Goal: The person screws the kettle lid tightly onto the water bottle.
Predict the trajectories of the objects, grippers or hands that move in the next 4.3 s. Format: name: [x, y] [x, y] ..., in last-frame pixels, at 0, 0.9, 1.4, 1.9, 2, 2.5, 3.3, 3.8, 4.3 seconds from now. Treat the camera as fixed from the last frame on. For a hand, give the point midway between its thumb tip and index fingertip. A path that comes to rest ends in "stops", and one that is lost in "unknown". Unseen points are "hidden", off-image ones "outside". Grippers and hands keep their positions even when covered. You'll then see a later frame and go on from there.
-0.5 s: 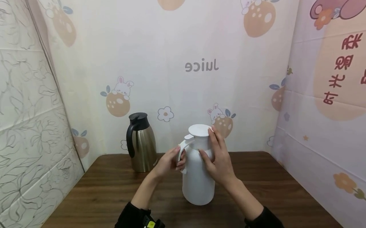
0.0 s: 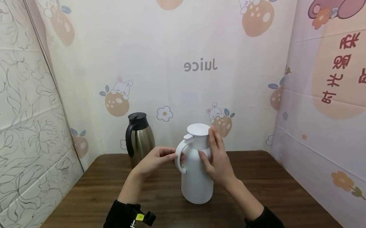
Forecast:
white thermos jug: [197, 165] [199, 162] [199, 161] [198, 161] [198, 161] [198, 161] [196, 158] [189, 150] [182, 144]
left hand: [185, 156] [204, 160] [205, 160] [188, 150] [186, 149] [185, 149] [187, 150] [186, 151] [180, 151]
right hand: [210, 142] [217, 142] [217, 141] [208, 153] [205, 154] [200, 158] [200, 156] [195, 146] [188, 139]

